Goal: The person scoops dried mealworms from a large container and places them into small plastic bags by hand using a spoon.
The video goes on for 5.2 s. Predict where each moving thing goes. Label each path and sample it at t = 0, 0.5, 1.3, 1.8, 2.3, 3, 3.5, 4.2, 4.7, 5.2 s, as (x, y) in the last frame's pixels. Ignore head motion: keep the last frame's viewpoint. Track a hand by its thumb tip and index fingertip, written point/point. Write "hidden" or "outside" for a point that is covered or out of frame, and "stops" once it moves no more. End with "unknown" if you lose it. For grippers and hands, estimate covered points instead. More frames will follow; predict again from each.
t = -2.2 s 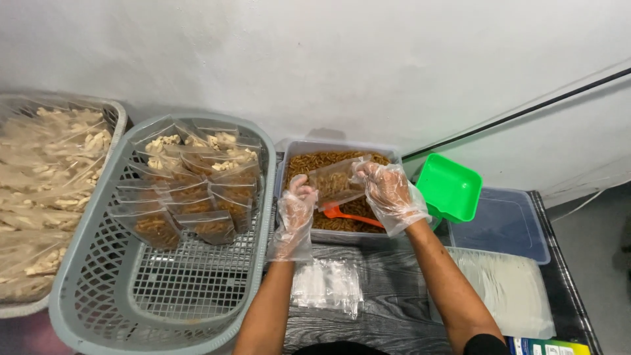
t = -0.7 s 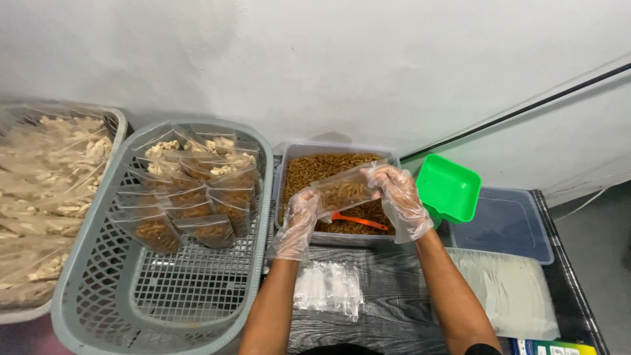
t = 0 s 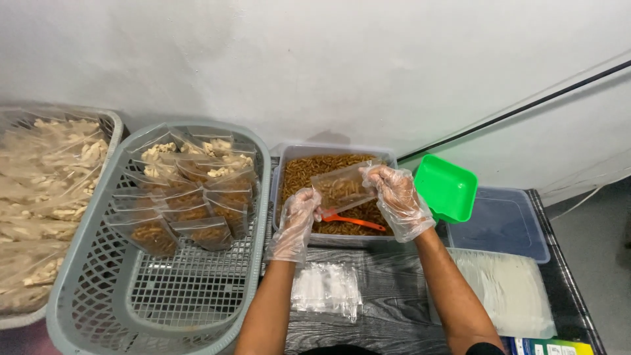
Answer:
orange plastic spoon: (349, 220) (349, 220) (337, 215) (321, 180) (342, 206) (339, 170) (347, 171) (360, 214) (352, 173) (345, 167)
small clear zip bag with mealworms: (342, 187) (341, 182) (303, 202) (305, 201) (308, 200) stops
left hand: (318, 199)/(318, 195) (319, 195)/(310, 188) (320, 200)/(293, 180) (324, 201)/(295, 176) (330, 202)/(295, 174) (333, 206)/(299, 175) stops
right hand: (365, 172)/(361, 176) (363, 171)/(361, 175) (344, 220)/(348, 212) (339, 205)/(338, 191) (363, 218)/(360, 210) (356, 187)/(356, 178) (351, 182)/(355, 180) (374, 216)/(380, 217) (371, 192)/(371, 184) (356, 186)/(362, 194)

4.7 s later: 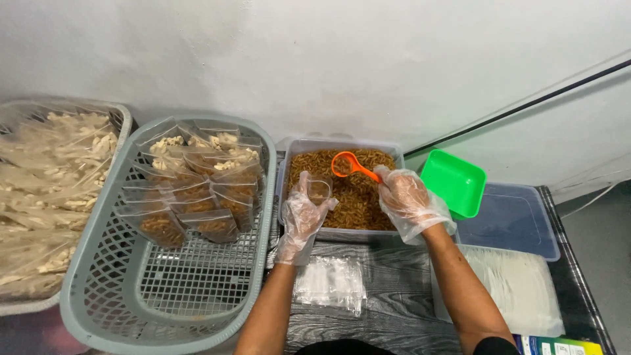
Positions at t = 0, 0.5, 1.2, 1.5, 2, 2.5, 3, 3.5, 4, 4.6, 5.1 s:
orange plastic spoon: (357, 168) (349, 161) (358, 215) (364, 196) (333, 168) (351, 198) (355, 200) (361, 204) stops
small clear zip bag with mealworms: (317, 194) (317, 193) (317, 193) (317, 193) (318, 190) (317, 194) (321, 194) (341, 190) (359, 182) (413, 177) (428, 176)
left hand: (337, 199)/(306, 170) (337, 201)/(306, 173) (337, 200)/(307, 170) (338, 201)/(307, 171) (337, 202)/(309, 174) (339, 199)/(312, 176) (332, 199)/(316, 176) (346, 215)/(329, 187) (352, 210)/(345, 185) (390, 199)/(384, 184) (403, 199)/(404, 187)
right hand: (376, 186)/(376, 178) (361, 180)/(367, 188) (372, 218)/(374, 215) (382, 202)/(384, 198) (350, 185)/(360, 188) (366, 198)/(370, 201) (323, 201)/(321, 194) (357, 176)/(355, 183) (386, 167)/(380, 167) (454, 154)/(451, 154) (474, 152)/(472, 152)

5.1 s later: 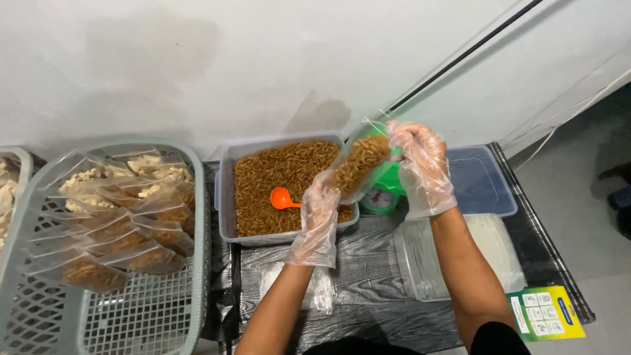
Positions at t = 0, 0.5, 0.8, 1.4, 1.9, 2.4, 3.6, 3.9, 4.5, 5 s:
small clear zip bag with mealworms: (361, 162) (395, 146) (396, 146) (396, 149) (396, 149) (396, 149) (396, 149) (396, 149) (395, 150) (328, 236)
left hand: (342, 190)/(342, 177) (372, 153)/(366, 137) (392, 151)/(380, 123) (391, 147)/(380, 117) (340, 174)/(328, 150) (305, 224)/(290, 203) (299, 228)/(290, 213) (302, 226)/(292, 213) (304, 225)/(293, 214) (301, 243)/(299, 219)
right hand: (393, 130)/(393, 131) (415, 121)/(411, 120) (414, 135)/(415, 122) (420, 137)/(430, 116) (435, 147)/(445, 134) (334, 274)/(332, 266) (334, 289)/(332, 273) (368, 231)/(369, 226) (410, 133)/(410, 130) (334, 227)/(336, 225)

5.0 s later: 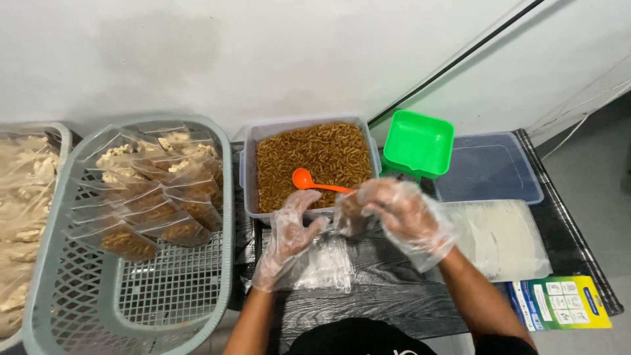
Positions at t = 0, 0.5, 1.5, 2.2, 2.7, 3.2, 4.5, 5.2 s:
small clear zip bag with mealworms: (352, 213) (314, 244) (313, 249) (312, 248) (307, 262) (314, 246) (205, 224) (211, 203)
left hand: (323, 220)/(321, 197) (320, 251)/(315, 238) (309, 253)/(306, 249) (300, 249)/(298, 242) (325, 258)/(302, 224) (327, 258)/(313, 229) (210, 253)/(212, 262) (231, 226)/(234, 234)
right hand: (359, 204)/(360, 202) (316, 243)/(319, 231) (322, 241)/(324, 242) (323, 238)/(326, 241) (310, 279)/(302, 260) (340, 227)/(332, 215) (231, 188)/(208, 211) (228, 184)/(230, 185)

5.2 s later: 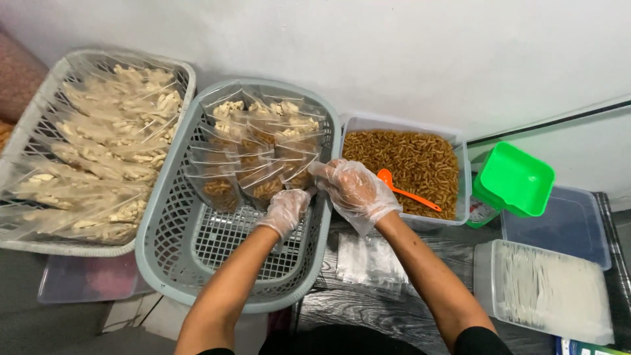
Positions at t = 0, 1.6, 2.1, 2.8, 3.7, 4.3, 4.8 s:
small clear zip bag: hidden (369, 255) (386, 248) (428, 263) (444, 257) (446, 247) (418, 248)
left hand: (302, 204)/(302, 212) (367, 279)/(376, 291) (357, 279)/(369, 260) (416, 294)/(393, 229) (428, 268)/(406, 229) (410, 251)/(396, 232) (412, 263)/(390, 222)
right hand: (345, 168)/(341, 169) (380, 274)/(376, 229) (397, 251)/(392, 246) (409, 254)/(403, 237) (408, 253)/(400, 243) (424, 236)/(420, 226) (400, 256)/(392, 250)

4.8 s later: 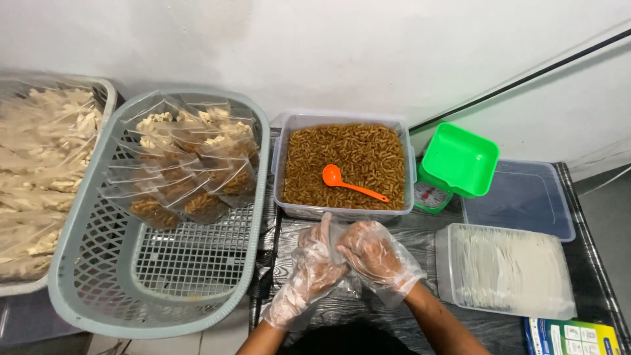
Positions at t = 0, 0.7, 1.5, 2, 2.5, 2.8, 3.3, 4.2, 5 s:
orange plastic spoon: (349, 186) (349, 186) (344, 178) (340, 180) (365, 168) (337, 144) (349, 156) (365, 165) (343, 131)
small clear zip bag: (337, 242) (323, 223) (304, 168) (305, 168) stops
left hand: (353, 258)/(329, 218) (352, 234)/(331, 209) (324, 168)/(299, 154) (332, 168)/(298, 147) (336, 178)/(300, 147) (335, 179)/(305, 149) (334, 179)/(300, 153) stops
right hand: (351, 251)/(341, 246) (365, 215)/(363, 205) (355, 187)/(360, 184) (356, 186)/(361, 188) (376, 176)/(384, 176) (354, 166)/(361, 168) (351, 173)/(361, 175) (377, 172)/(388, 176) (351, 163)/(358, 162)

